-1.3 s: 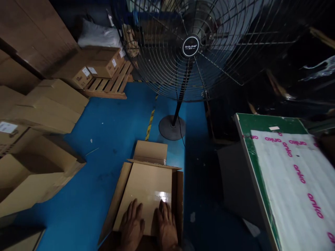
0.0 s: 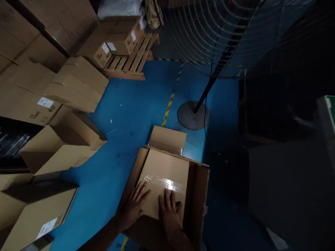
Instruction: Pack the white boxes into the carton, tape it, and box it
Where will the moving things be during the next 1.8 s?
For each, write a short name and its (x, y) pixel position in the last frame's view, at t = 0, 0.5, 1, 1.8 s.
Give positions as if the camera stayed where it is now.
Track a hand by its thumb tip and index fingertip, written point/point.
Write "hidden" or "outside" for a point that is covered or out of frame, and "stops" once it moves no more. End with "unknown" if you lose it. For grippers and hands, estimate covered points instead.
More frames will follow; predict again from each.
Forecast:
left hand: (138, 210)/(152, 190) (143, 201)/(147, 183) (153, 190)/(151, 178) (160, 190)/(167, 180)
right hand: (165, 208)/(159, 195) (169, 196)/(174, 184) (150, 188)/(148, 176) (179, 200)/(177, 185)

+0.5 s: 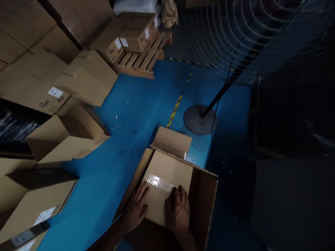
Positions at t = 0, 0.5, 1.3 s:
left hand: (143, 203)/(150, 186) (154, 193)/(153, 180) (161, 193)/(168, 183)
right hand: (171, 201)/(177, 190) (151, 191)/(151, 178) (179, 206)/(178, 189)

